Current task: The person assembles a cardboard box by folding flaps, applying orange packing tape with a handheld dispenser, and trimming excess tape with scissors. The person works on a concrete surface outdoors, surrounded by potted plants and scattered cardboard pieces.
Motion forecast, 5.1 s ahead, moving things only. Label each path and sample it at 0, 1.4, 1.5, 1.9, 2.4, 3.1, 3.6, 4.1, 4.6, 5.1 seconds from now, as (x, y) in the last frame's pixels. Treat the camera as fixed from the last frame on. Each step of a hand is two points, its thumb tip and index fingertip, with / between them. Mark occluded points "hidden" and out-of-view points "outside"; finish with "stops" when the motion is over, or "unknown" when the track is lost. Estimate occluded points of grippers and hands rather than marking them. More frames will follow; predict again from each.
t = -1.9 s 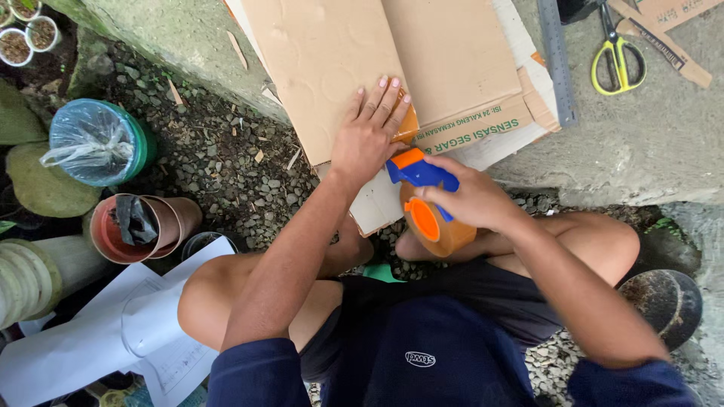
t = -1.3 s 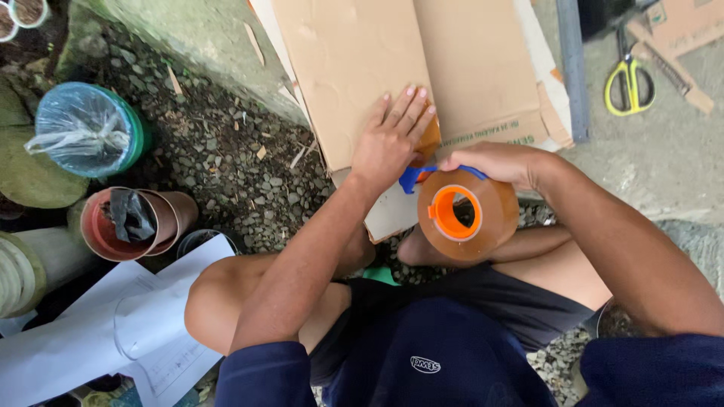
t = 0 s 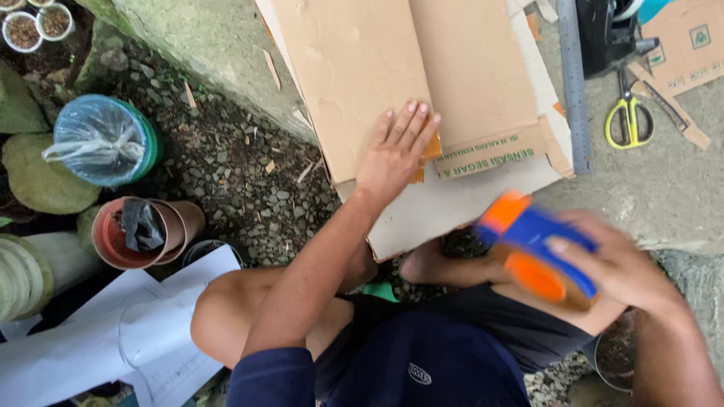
brown cardboard box: (407, 74) (402, 71) (401, 70) (406, 75) (405, 77) (420, 90) (429, 129) (430, 131) (424, 99) (420, 97)
orange and blue tape dispenser: (537, 249) (621, 175) stops
left hand: (417, 155)/(437, 110) (332, 156)/(333, 160) (331, 157)/(331, 154) (331, 161)/(336, 156) (327, 165)/(340, 163) (352, 175)/(364, 171) (375, 194)/(382, 184) (369, 197)/(368, 188) (381, 201)/(342, 174) (393, 203)/(362, 174)
right hand: (546, 242)/(545, 222) (426, 197)/(430, 188) (424, 192)/(427, 181) (427, 191)/(421, 184) (424, 179)/(431, 179) (439, 189)/(436, 177) (435, 243)/(431, 225) (417, 221)/(449, 205) (419, 214)/(447, 195) (427, 200)/(428, 197)

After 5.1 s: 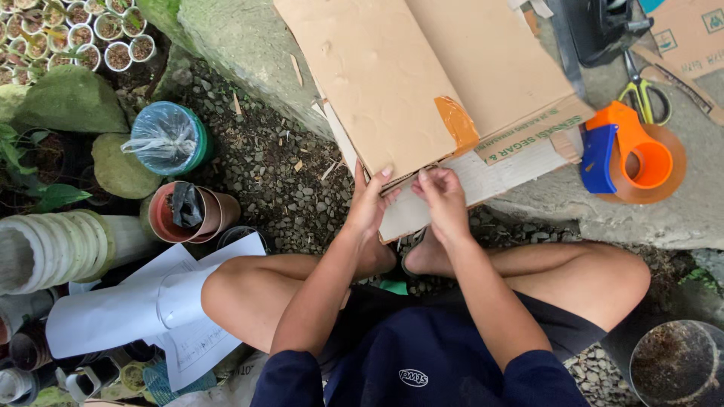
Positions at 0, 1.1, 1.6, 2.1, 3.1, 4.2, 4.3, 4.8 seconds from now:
brown cardboard box: (413, 74) (422, 81) (429, 79) (445, 74) (456, 77) (410, 66) stops
left hand: (386, 171)/(365, 152) (399, 172)/(385, 180) (388, 139)/(384, 131) (382, 145)/(406, 133) (369, 154)/(342, 121) (362, 214)/(343, 120) (364, 215)/(342, 120) (398, 242)/(339, 135)
right hand: (420, 170)/(424, 171) (425, 168)/(431, 174) (440, 168)/(455, 172) (440, 191)/(472, 177) (493, 170)/(519, 110) (439, 208)/(493, 143) (424, 193)/(501, 142) (418, 204)/(409, 179)

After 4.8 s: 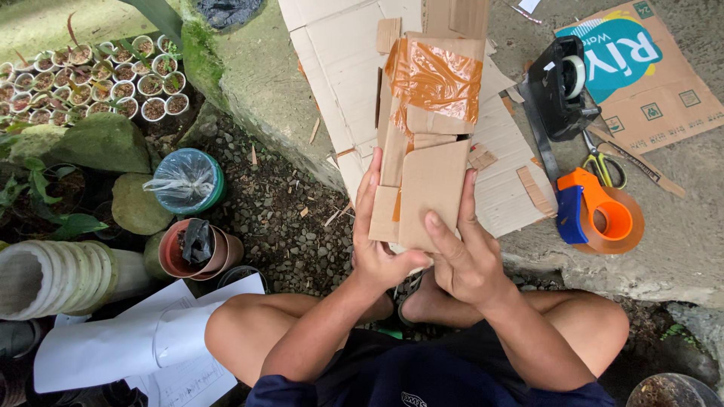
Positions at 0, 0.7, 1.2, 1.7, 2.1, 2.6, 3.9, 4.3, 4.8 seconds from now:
brown cardboard box: (428, 130) (410, 135) (425, 155) (487, 157) (451, 116) (418, 126) (408, 138) (405, 131) (405, 131)
orange and blue tape dispenser: (595, 214) (595, 214) (595, 214) (595, 214) (595, 214) (595, 214) (595, 214) (595, 202) (463, 296)
left hand: (419, 259)/(375, 175) (394, 247)/(365, 176) (362, 257)/(353, 207) (397, 279)/(374, 233) (430, 235)/(428, 198) (409, 236)/(418, 207) (375, 171)/(364, 176) (373, 233)/(368, 224) (419, 269)/(425, 240)
right hand: (431, 235)/(428, 210) (425, 251)/(453, 204) (394, 276)/(421, 234) (422, 270)/(453, 219) (447, 227)/(451, 201) (419, 218)/(427, 203) (540, 223)/(592, 209) (570, 215)/(601, 212) (475, 337)/(480, 302)

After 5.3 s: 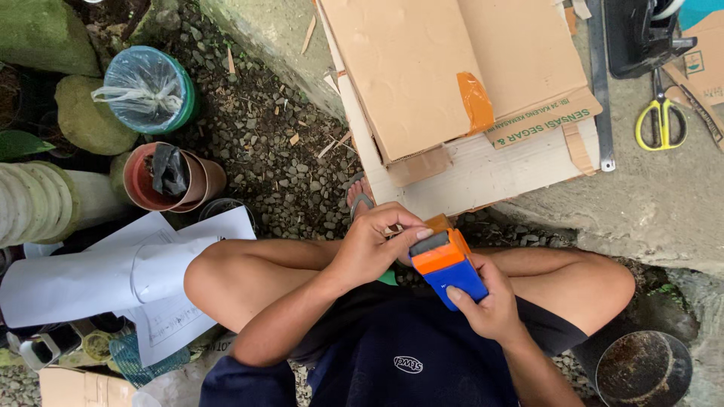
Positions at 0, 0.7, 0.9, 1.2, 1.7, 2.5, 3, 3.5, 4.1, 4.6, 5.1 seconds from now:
brown cardboard box: (441, 68) (441, 68) (441, 68) (441, 68) (441, 68) (441, 68) (468, 79) (458, 73) (452, 67) stops
orange and blue tape dispenser: (447, 262) (459, 250) (470, 262) (597, 179) (607, 173) stops
short strip of orange tape: (436, 224) (469, 311) (450, 362) (433, 255) (433, 240) (453, 290) (452, 287) (432, 176) (417, 158) (415, 146) (415, 141)
left hand: (423, 234)/(423, 234) (447, 371)/(441, 359) (443, 344)/(448, 338) (421, 261)/(416, 246) (427, 252)/(424, 235) (412, 210)/(400, 149) (397, 166)/(415, 148) (403, 162)/(402, 142) (398, 161)/(414, 139) (394, 165)/(412, 141) (398, 164)/(408, 145)
right hand: (451, 287)/(458, 262) (470, 262)/(467, 260) (485, 260)/(478, 254) (556, 197)/(602, 195) (525, 221)/(540, 201) (463, 302)/(462, 312) (461, 303)/(456, 309) (441, 198)/(438, 199) (418, 175)/(417, 179) (411, 155)/(417, 154) (409, 152)/(418, 153)

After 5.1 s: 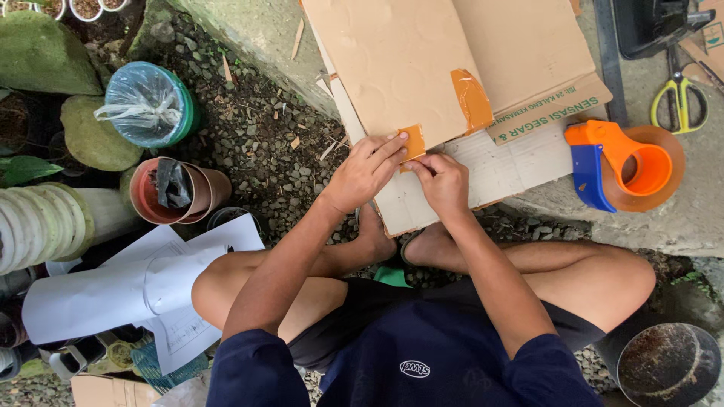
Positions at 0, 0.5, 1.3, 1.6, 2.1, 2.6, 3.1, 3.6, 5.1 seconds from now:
brown cardboard box: (439, 66) (437, 62) (429, 34) (425, 21) (430, 30) (404, 36) (435, 66) (422, 72) (428, 71)
short strip of orange tape: (412, 145) (412, 140) (408, 131) (408, 131) (391, 136) (384, 146) (389, 188) (401, 163) hidden
left hand: (394, 170)/(403, 150) (392, 169)/(401, 149) (396, 157)/(350, 120) (394, 123)/(357, 124) (369, 128)/(364, 122) (367, 136)/(362, 126) (373, 177)/(355, 147) (337, 145)/(331, 119) (369, 108)/(383, 78)
right hand: (405, 156)/(415, 156) (400, 154)/(420, 151) (429, 151)/(435, 146) (520, 102)/(507, 110) (501, 125)/(527, 90) (445, 162)/(456, 155) (519, 179)/(509, 136) (529, 141)/(491, 133) (435, 114)/(436, 77)

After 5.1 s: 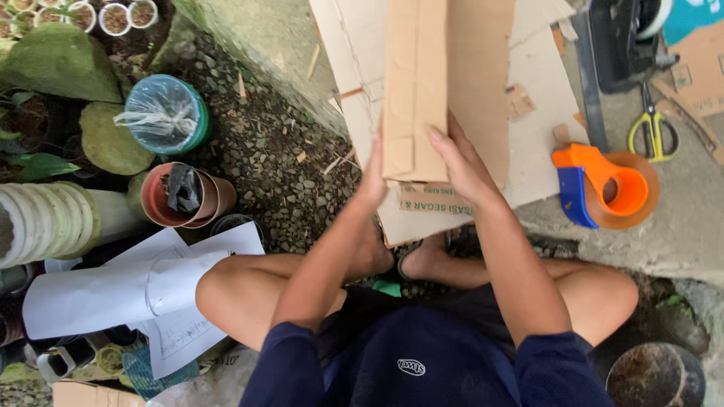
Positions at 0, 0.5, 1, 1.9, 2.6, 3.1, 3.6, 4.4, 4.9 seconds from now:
brown cardboard box: (430, 96) (410, 83) (431, 74) (441, 91) (397, 94) (410, 96) (411, 100) (408, 54) (403, 58)
left hand: (377, 124)/(389, 100) (454, 188)/(405, 152) (422, 157)/(396, 134) (413, 149)/(409, 121) (369, 107)/(365, 93) (381, 112)/(369, 101) (381, 111)/(366, 99) (390, 110)/(347, 65) (386, 113)/(345, 68)
right hand: (435, 133)/(436, 102) (458, 178)/(481, 114) (485, 177)/(512, 93) (507, 224)/(533, 110) (367, 165)/(415, 103) (581, 300)/(579, 258) (560, 286)/(561, 257) (663, 142)/(676, 135) (584, 128)/(611, 117)

